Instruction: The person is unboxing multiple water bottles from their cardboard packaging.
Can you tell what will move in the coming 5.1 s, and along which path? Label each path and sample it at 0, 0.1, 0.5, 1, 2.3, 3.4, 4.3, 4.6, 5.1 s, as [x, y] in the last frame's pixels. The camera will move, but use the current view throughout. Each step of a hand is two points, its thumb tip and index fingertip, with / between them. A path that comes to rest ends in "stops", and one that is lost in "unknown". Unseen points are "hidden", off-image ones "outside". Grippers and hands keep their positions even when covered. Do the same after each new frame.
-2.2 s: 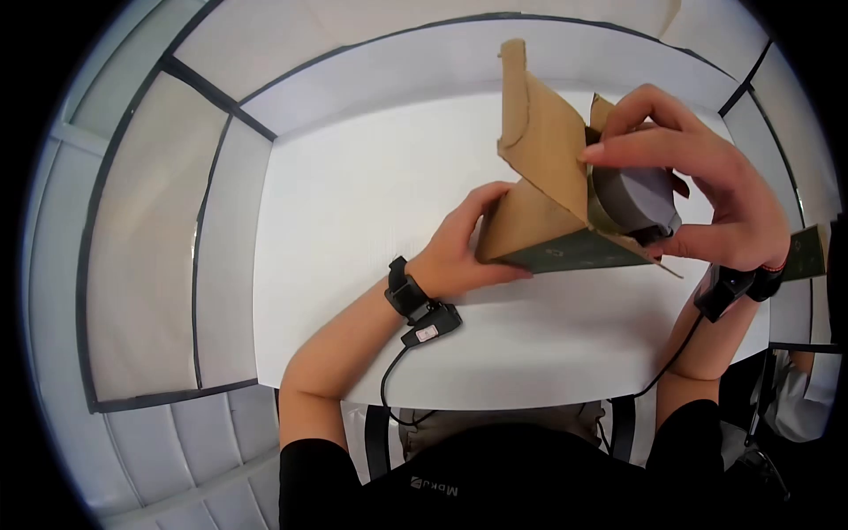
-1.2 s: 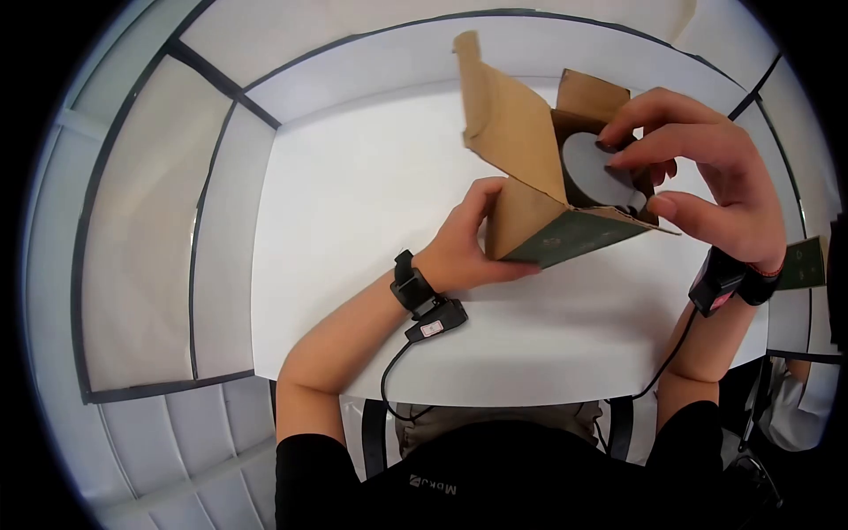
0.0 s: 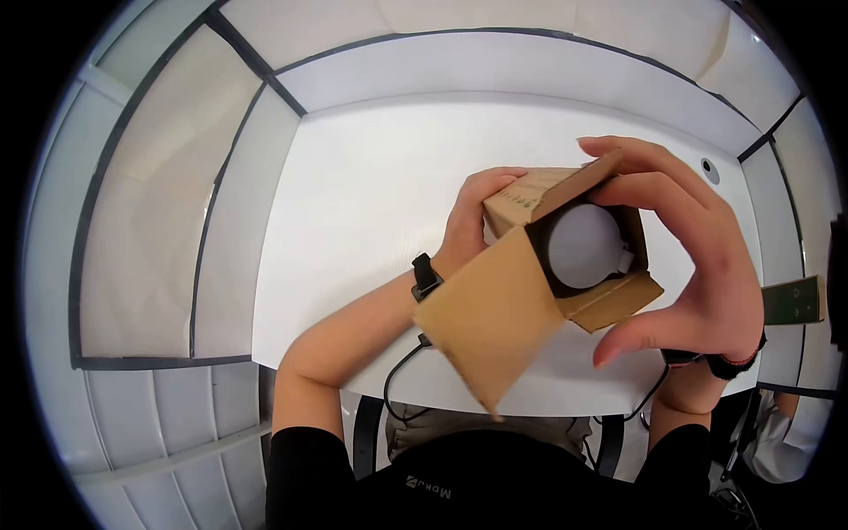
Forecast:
brown and green cardboard box: [543, 232] [547, 227] [553, 233] [564, 238] [540, 193] [495, 188] [545, 183] [557, 194] [580, 206]
bottle with gray lid: [586, 245] [590, 240] [603, 254] [621, 267] [571, 147] [454, 144] [528, 144] [577, 148] [590, 146]
left hand: [544, 246]/[511, 172] [545, 244]/[517, 180] [545, 259]/[530, 185] [551, 262]/[544, 186] [550, 246]/[527, 177] [533, 239]/[528, 195] [541, 251]/[516, 157] [546, 252]/[510, 144] [572, 212]/[561, 101]
right hand: [600, 352]/[605, 194] [609, 369]/[618, 206] [616, 295]/[618, 227] [639, 296]/[619, 230] [632, 264]/[639, 118] [517, 243]/[526, 154] [563, 212]/[553, 117] [600, 193]/[605, 65] [629, 193]/[611, 106]

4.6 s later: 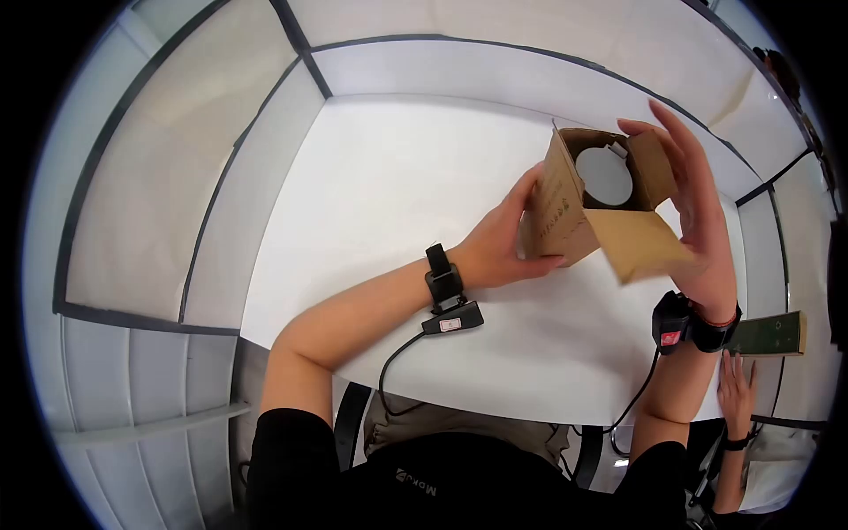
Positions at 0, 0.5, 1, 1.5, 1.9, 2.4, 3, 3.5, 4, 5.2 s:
brown and green cardboard box: [580, 212] [607, 225] [626, 211] [621, 216] [623, 221] [624, 231] [625, 236] [625, 262] [603, 186] [751, 404]
left hand: [556, 264]/[540, 160] [594, 229]/[603, 133] [609, 226]/[622, 165] [621, 276]/[628, 167] [621, 270]/[639, 156] [622, 273]/[654, 169] [619, 275]/[653, 190] [618, 277]/[645, 239] [606, 222]/[592, 117] [536, 233]/[540, 226]
right hand: [623, 216]/[646, 111] [644, 220]/[643, 145] [665, 205]/[681, 131] [659, 184]/[646, 155] [659, 183]/[641, 161] [657, 187]/[643, 160] [658, 195]/[646, 166] [654, 214]/[657, 201] [581, 225]/[612, 136] [716, 407]/[729, 400]

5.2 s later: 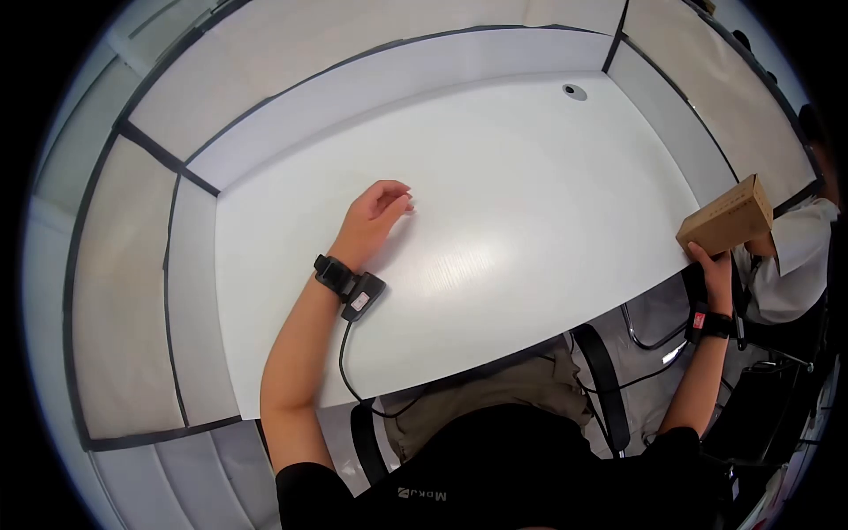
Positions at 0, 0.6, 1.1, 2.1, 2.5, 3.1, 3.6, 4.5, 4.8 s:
brown and green cardboard box: hidden hidden hidden [737, 297] [783, 361] [520, 192] [426, 159] [420, 175] [420, 174]
light green bottle with gray lid: hidden hidden hidden [751, 293] [804, 357] [585, 225] [425, 192] [533, 93] [539, 91]
left hand: [404, 200]/[408, 192] [403, 202]/[408, 196] [403, 203]/[408, 196] [403, 203]/[408, 197] [403, 203]/[409, 198] [395, 196]/[402, 192] [378, 194]/[366, 172] [390, 201]/[360, 164] [383, 210]/[366, 157]
right hand: [694, 244]/[704, 231] [716, 274]/[723, 244] [731, 238]/[736, 225] [755, 333]/[752, 324] [763, 393]/[776, 361] [650, 240]/[633, 204] [474, 232]/[493, 192] [516, 136]/[510, 116] [513, 132]/[522, 115]

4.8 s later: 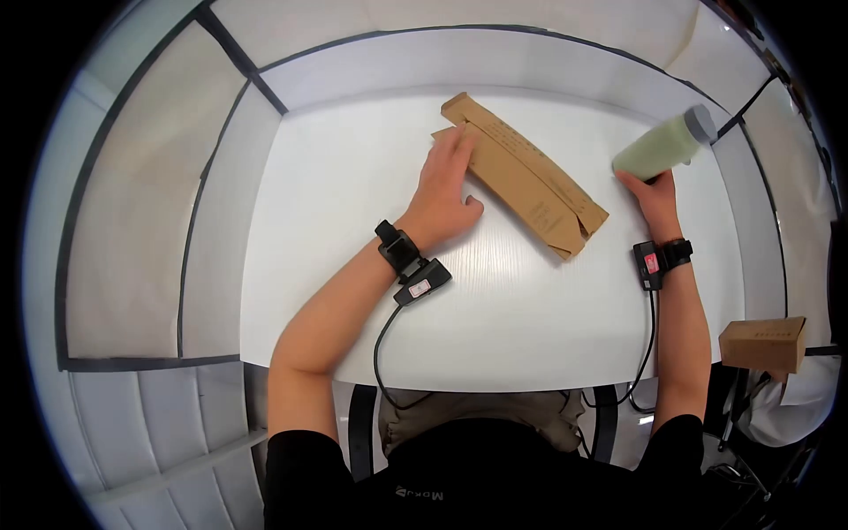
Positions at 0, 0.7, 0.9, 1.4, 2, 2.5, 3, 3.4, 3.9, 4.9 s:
brown and green cardboard box: [525, 176] [520, 176] [493, 167] [456, 150] [474, 143] [476, 141] [462, 152] [456, 146] [438, 136] [404, 133]
light green bottle with gray lid: [662, 146] [663, 139] [663, 139] [663, 139] [663, 139] [663, 139] [663, 139] [663, 139] [663, 139] [537, 176]
left hand: [471, 197]/[474, 134] [464, 169]/[431, 141] [481, 173]/[444, 137] [444, 141]/[474, 146] [470, 151]/[461, 142] [455, 136]/[459, 143] [465, 146]/[462, 134] [443, 131]/[466, 133] [406, 122]/[439, 121] [371, 128]/[406, 115]
right hand: [621, 172]/[632, 157] [597, 189]/[605, 181] [536, 208]/[550, 176] [478, 239]/[491, 162] [493, 221]/[505, 156] [489, 223]/[514, 143] [521, 207]/[500, 157] [512, 224]/[505, 162] [668, 166]/[697, 164] [575, 207]/[586, 163]

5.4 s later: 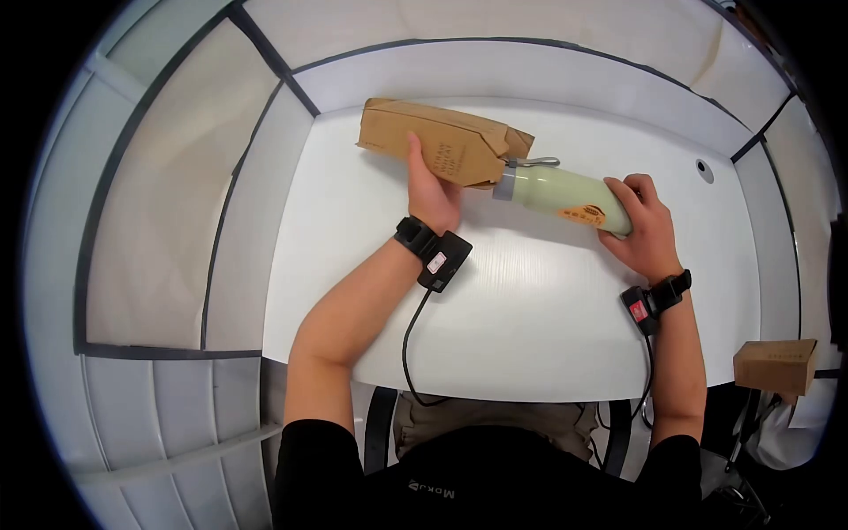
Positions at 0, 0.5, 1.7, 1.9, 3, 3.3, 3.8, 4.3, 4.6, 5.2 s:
brown and green cardboard box: [444, 142] [442, 136] [514, 164] [529, 176] [547, 170] [548, 166] [548, 166] [544, 164] stops
left hand: [408, 135]/[438, 125] [428, 132]/[434, 121] [519, 167]/[501, 148] [524, 168]/[501, 144] [520, 235]/[536, 160] [531, 234]/[536, 159] [531, 225]/[541, 163] [532, 214]/[534, 162] [537, 216]/[532, 160] [534, 204]/[534, 157]
right hand: [610, 226]/[608, 181] [606, 220]/[613, 176] [558, 230]/[569, 185] [551, 233]/[555, 163] [567, 228]/[563, 166] [571, 230]/[567, 166] [564, 228]/[566, 169] [568, 220]/[562, 170] [567, 227]/[561, 171] [558, 211]/[560, 169]

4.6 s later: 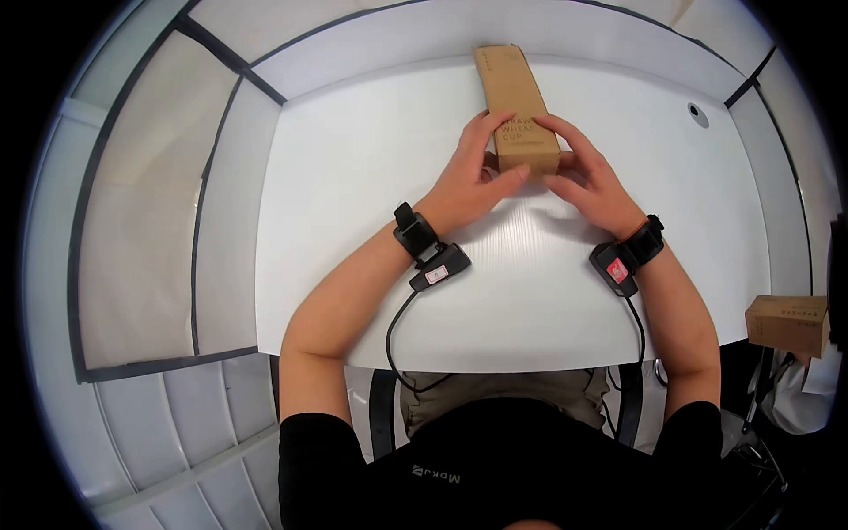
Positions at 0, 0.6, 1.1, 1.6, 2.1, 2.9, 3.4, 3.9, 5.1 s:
brown and green cardboard box: [518, 111] [518, 109] [516, 108] [512, 104] [553, 96] [532, 104] [539, 114] [528, 113] [542, 122]
light green bottle with gray lid: hidden hidden hidden hidden [582, 51] [534, 74] [549, 71] hidden hidden
left hand: [518, 172]/[505, 113] [513, 160]/[507, 109] [518, 160]/[484, 104] [516, 150]/[465, 112] [532, 190]/[487, 98] [533, 182]/[475, 91] [535, 132]/[527, 42] [533, 110]/[521, 46] [534, 93]/[550, 38]
right hand: [552, 180]/[538, 121] [540, 164]/[537, 119] [538, 165]/[538, 118] [551, 157]/[547, 108] [547, 191]/[546, 122] [540, 187]/[546, 115] [584, 142]/[549, 108] [568, 58]/[545, 45] [589, 52]/[584, 64]

